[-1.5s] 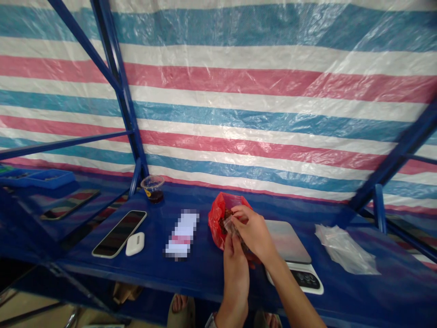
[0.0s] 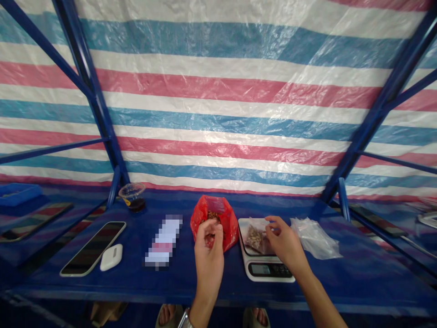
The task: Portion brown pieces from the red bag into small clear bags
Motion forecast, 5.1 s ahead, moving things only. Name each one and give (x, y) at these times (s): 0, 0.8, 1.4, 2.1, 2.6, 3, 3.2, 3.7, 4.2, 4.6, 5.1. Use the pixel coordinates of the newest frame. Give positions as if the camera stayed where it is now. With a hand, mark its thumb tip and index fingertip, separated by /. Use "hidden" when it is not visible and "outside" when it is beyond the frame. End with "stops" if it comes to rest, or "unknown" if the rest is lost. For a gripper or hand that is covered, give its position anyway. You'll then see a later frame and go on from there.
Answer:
small clear zip bag: (256, 238) (259, 236) (259, 236) (223, 228) (214, 231) (216, 233) (218, 233) (239, 226) (261, 239) stops
left hand: (220, 224)/(217, 223) (223, 226)/(222, 228) (229, 228)/(227, 232) (227, 233)/(223, 226) (216, 231)/(214, 226) (217, 231)/(219, 228) (215, 231)/(213, 227) (225, 231)/(221, 217) (223, 232)/(218, 219) stops
right hand: (267, 226)/(265, 219) (283, 221)/(279, 217) (271, 221)/(270, 225) (227, 215)/(225, 215) (216, 217)/(212, 219) (215, 219)/(211, 220) (219, 219)/(218, 220) (250, 219)/(250, 213) (280, 220)/(277, 217) (283, 220)/(279, 218) (280, 221)/(274, 220)

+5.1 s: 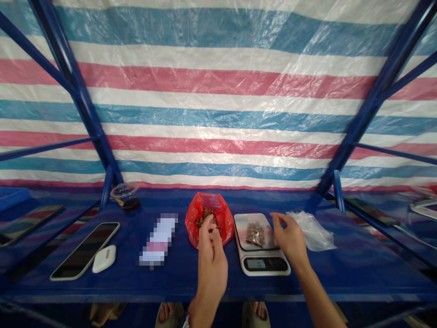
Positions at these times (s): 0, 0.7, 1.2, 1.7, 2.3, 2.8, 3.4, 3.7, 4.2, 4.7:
small clear zip bag: (257, 234) (229, 224) (209, 226) (213, 227) (257, 233) (256, 233) (256, 233) (255, 234) (227, 236) (225, 236)
left hand: (214, 228)/(212, 217) (231, 230)/(224, 222) unknown
right hand: (275, 215)/(270, 215) (234, 210)/(230, 210) (209, 216)/(206, 214) (214, 216)/(214, 211) (264, 218)/(264, 218) (277, 217)/(272, 216) (271, 217)/(268, 218) (264, 216)/(263, 219) (231, 224)/(228, 226) (228, 224)/(226, 227)

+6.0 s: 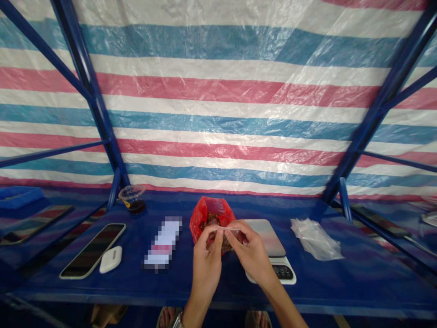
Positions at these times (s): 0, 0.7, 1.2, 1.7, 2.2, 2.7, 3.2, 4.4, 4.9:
small clear zip bag: (225, 240) (220, 248) (256, 202) (252, 214) stops
small clear zip bag: hidden hidden hidden hidden (260, 272) (217, 250) (205, 251) (201, 243) (196, 236)
left hand: (223, 230)/(225, 231) (216, 234)/(220, 239) (202, 226)/(209, 222) (213, 229)/(221, 228) (268, 271)/(252, 237) (226, 243)/(223, 232) (209, 244)/(208, 240) (207, 231)/(208, 230) (200, 234)/(196, 224)
right hand: (226, 230)/(224, 232) (221, 238)/(219, 241) (255, 199)/(254, 199) unknown

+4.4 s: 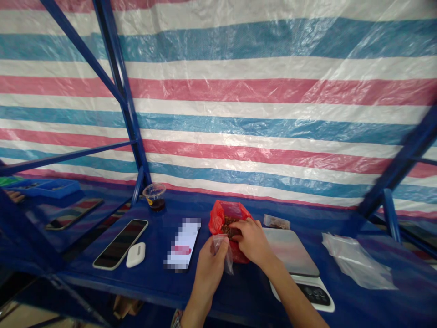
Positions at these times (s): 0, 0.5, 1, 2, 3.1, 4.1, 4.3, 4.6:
small clear zip bag: (223, 249) (217, 241) (226, 242) (228, 246) (218, 247) (220, 248) stops
small clear scoop cup: (234, 231) (234, 231) (234, 232) (232, 243) (236, 237) (235, 231) (227, 238) (225, 245)
left hand: (230, 237)/(230, 236) (223, 240)/(217, 228) (224, 245)/(225, 226) (232, 246)/(231, 236) (225, 235)/(224, 238) (228, 243)/(225, 241) (228, 242)/(226, 242) (226, 247)/(226, 241)
right hand: (237, 236)/(229, 228) (242, 235)/(234, 224) (242, 237)/(232, 227) (237, 249)/(221, 238) (242, 246)/(230, 237) (240, 236)/(231, 228) (236, 242)/(225, 233) (233, 247)/(213, 237)

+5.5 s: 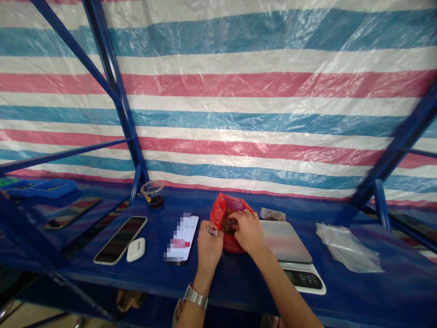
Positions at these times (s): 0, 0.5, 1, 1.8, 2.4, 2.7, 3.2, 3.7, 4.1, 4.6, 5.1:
small clear zip bag: (213, 231) (212, 234) (212, 233) (211, 237) (210, 235) (210, 235) (217, 234) (224, 238) stops
small clear scoop cup: (229, 224) (229, 228) (230, 226) (231, 227) (230, 230) (231, 222) (229, 222) (227, 234) stops
left hand: (219, 234)/(216, 230) (220, 232)/(215, 230) (220, 227)/(215, 229) (218, 230)/(215, 230) (216, 228)/(213, 226) (217, 228)/(213, 226) (222, 229)/(222, 225) (228, 238)/(227, 225) (233, 239)/(231, 232) (232, 241)/(230, 232) (229, 245)/(226, 227)
right hand: (237, 228)/(228, 221) (235, 232)/(225, 225) (236, 230)/(227, 223) (240, 231)/(231, 224) (236, 234)/(229, 227) (237, 229)/(231, 221) (236, 227)/(229, 218) (236, 238)/(218, 232) (236, 240)/(217, 238) (231, 236)/(222, 234) (233, 242)/(224, 234)

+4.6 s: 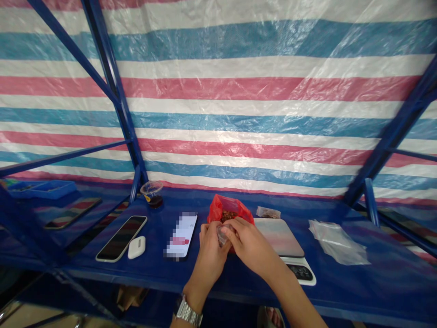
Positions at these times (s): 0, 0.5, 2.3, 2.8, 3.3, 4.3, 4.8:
small clear zip bag: (222, 237) (223, 237) hidden (209, 233) (203, 235) (227, 253) (231, 259)
small clear scoop cup: (225, 231) (226, 231) (227, 223) (228, 224) (237, 222) (248, 251) (250, 257)
right hand: (227, 232)/(219, 230) (229, 237)/(220, 230) (236, 225)/(225, 220) (235, 227)/(225, 221) (241, 225)/(232, 218) (258, 260)/(243, 253) (262, 264)/(246, 257)

